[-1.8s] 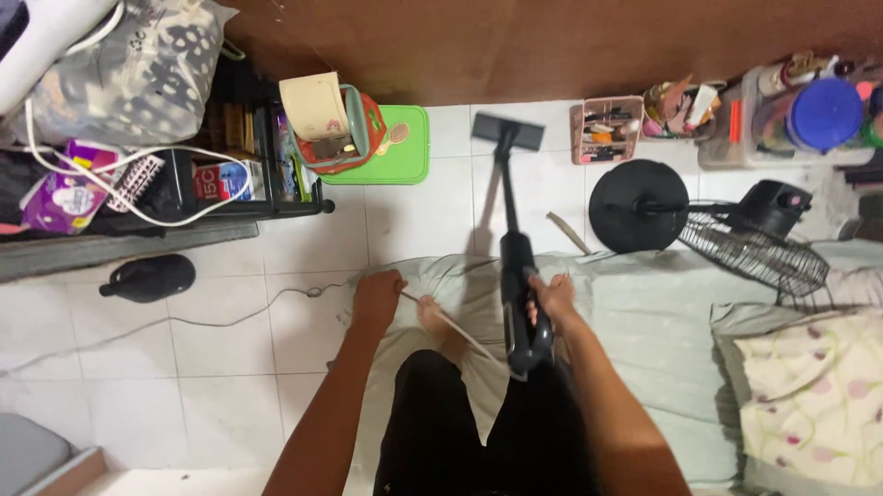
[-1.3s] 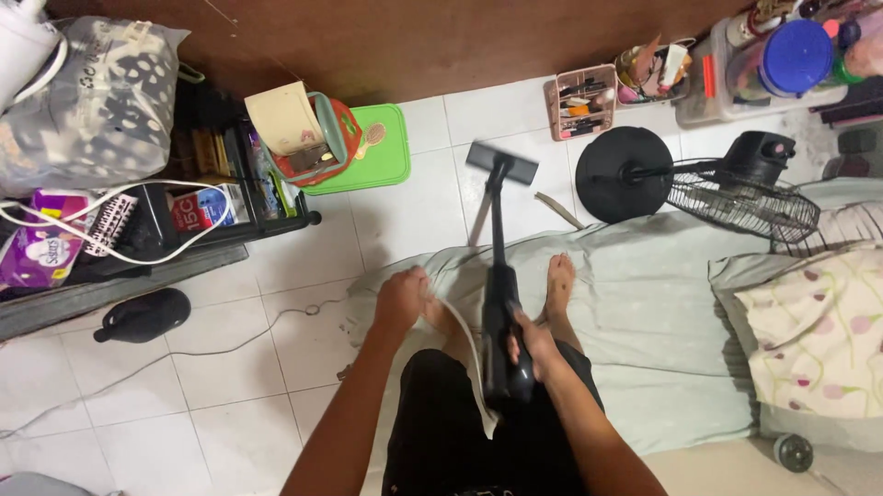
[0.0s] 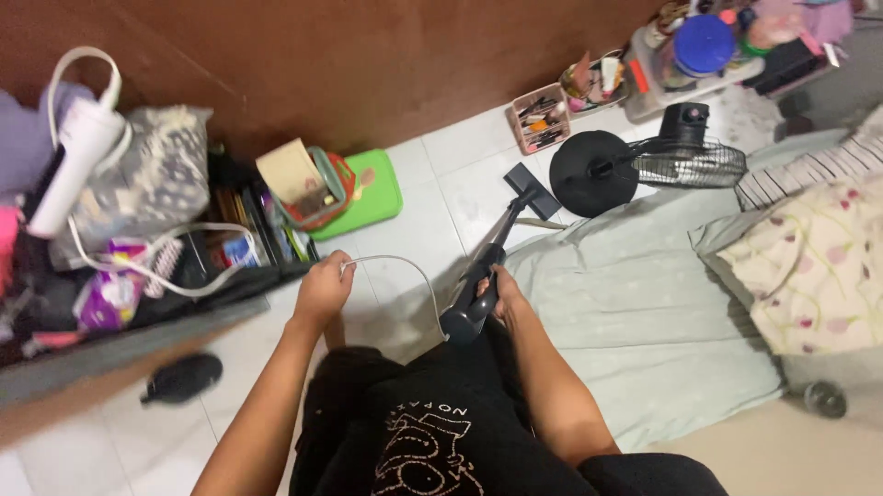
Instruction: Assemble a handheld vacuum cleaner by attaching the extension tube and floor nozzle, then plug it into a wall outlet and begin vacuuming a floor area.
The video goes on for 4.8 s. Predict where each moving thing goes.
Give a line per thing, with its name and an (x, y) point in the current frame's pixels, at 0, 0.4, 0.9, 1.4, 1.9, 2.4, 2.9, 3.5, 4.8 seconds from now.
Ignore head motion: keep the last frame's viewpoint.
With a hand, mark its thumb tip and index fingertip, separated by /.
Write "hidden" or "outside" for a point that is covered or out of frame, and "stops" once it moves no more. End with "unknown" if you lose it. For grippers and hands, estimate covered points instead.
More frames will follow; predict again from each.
black stick vacuum cleaner: (487, 263) (420, 246) (372, 284) (409, 250) (340, 292) (395, 242) (337, 307) (388, 278) (300, 322)
gray vacuum power cord: (408, 262) (354, 226) (323, 258) (325, 246) (287, 283) (320, 239) (271, 302) (288, 295) (214, 328)
left hand: (355, 264)/(350, 262) (312, 243)/(308, 238) (297, 239)/(296, 236) (281, 231)/(284, 233) (281, 248)/(282, 244) (294, 216)/(298, 207) (281, 268)/(279, 260) (232, 294)/(235, 292) (201, 297)/(205, 296)
right hand: (492, 263)/(487, 277) (418, 245)/(409, 255) (370, 292)/(369, 299) (409, 256)/(401, 259) (336, 315)/(327, 315) (395, 252)/(386, 254) (328, 330)/(328, 326) (387, 289)/(379, 290) (291, 342)/(286, 341)

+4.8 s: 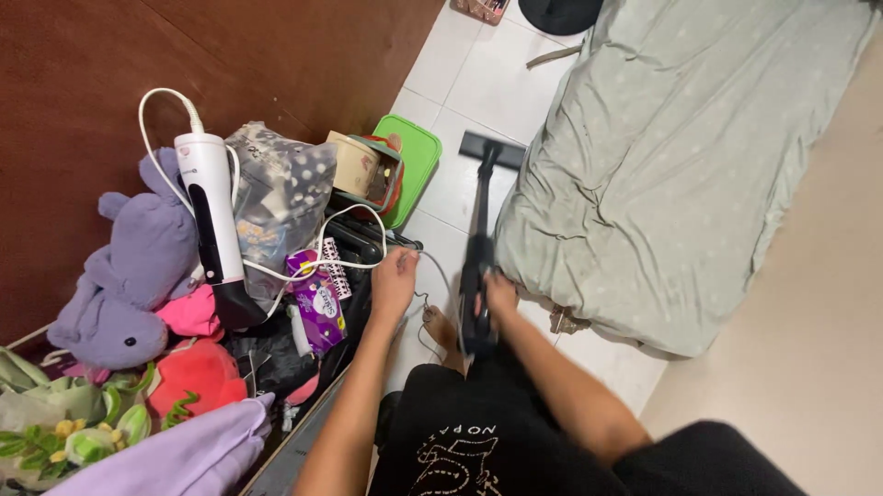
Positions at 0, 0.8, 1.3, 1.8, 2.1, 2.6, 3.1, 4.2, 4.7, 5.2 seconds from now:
black stick vacuum cleaner: (479, 254) (487, 222) (472, 282) (490, 260) (477, 338) (456, 372) (462, 371) (505, 360) (537, 330) (522, 327)
gray vacuum power cord: (441, 271) (441, 244) (439, 304) (445, 310) (456, 372) (445, 415) (458, 420) (497, 414) (542, 434) (522, 402)
left hand: (412, 252)/(411, 256) (417, 265)/(412, 266) (415, 308)/(411, 310) (416, 344)/(417, 348) (426, 370)/(427, 373) (414, 415)/(414, 418) (427, 428)/(427, 432) (468, 430)/(468, 433) (512, 422)/(506, 419) (500, 429)/(499, 430)
right hand: (487, 274)/(481, 280) (496, 229)/(489, 238) (484, 302)/(476, 304) (501, 271)/(495, 279) (483, 366)/(483, 360) (465, 401)/(462, 393) (474, 395)/(471, 391) (516, 391)/(519, 371) (552, 362)/(554, 340) (536, 348)/(535, 338)

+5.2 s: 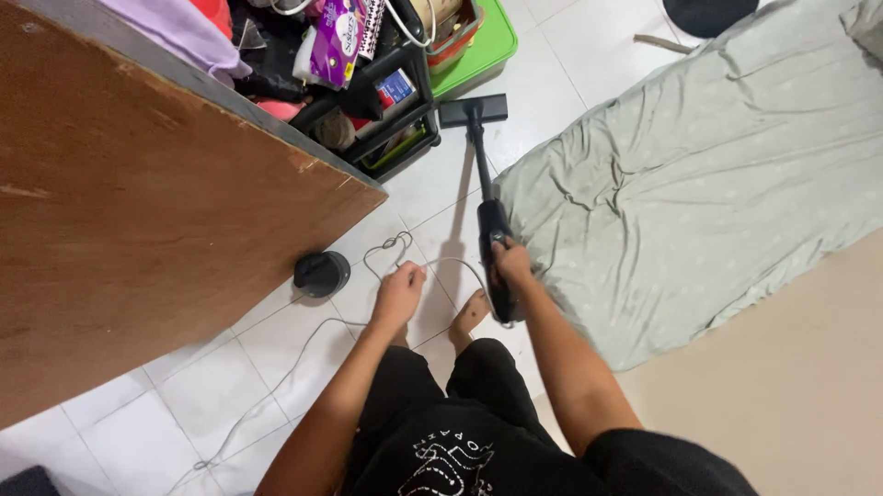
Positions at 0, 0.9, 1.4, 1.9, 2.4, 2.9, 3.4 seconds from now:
black stick vacuum cleaner: (491, 219) (430, 243) (394, 285) (440, 235) (502, 164) (478, 193) (463, 227)
gray vacuum power cord: (457, 260) (374, 265) (361, 301) (377, 249) (470, 162) (452, 193) (408, 251)
left hand: (423, 269)/(421, 275) (322, 275)/(322, 278) (337, 294)/(336, 296) (344, 252)/(342, 257) (428, 178)/(424, 189) (426, 187)/(422, 199) (377, 248)/(376, 254)
right hand: (493, 242)/(496, 239) (442, 260)/(433, 263) (396, 312)/(389, 313) (437, 255)/(440, 254) (513, 183)/(503, 187) (474, 217)/(469, 223) (463, 242)/(450, 257)

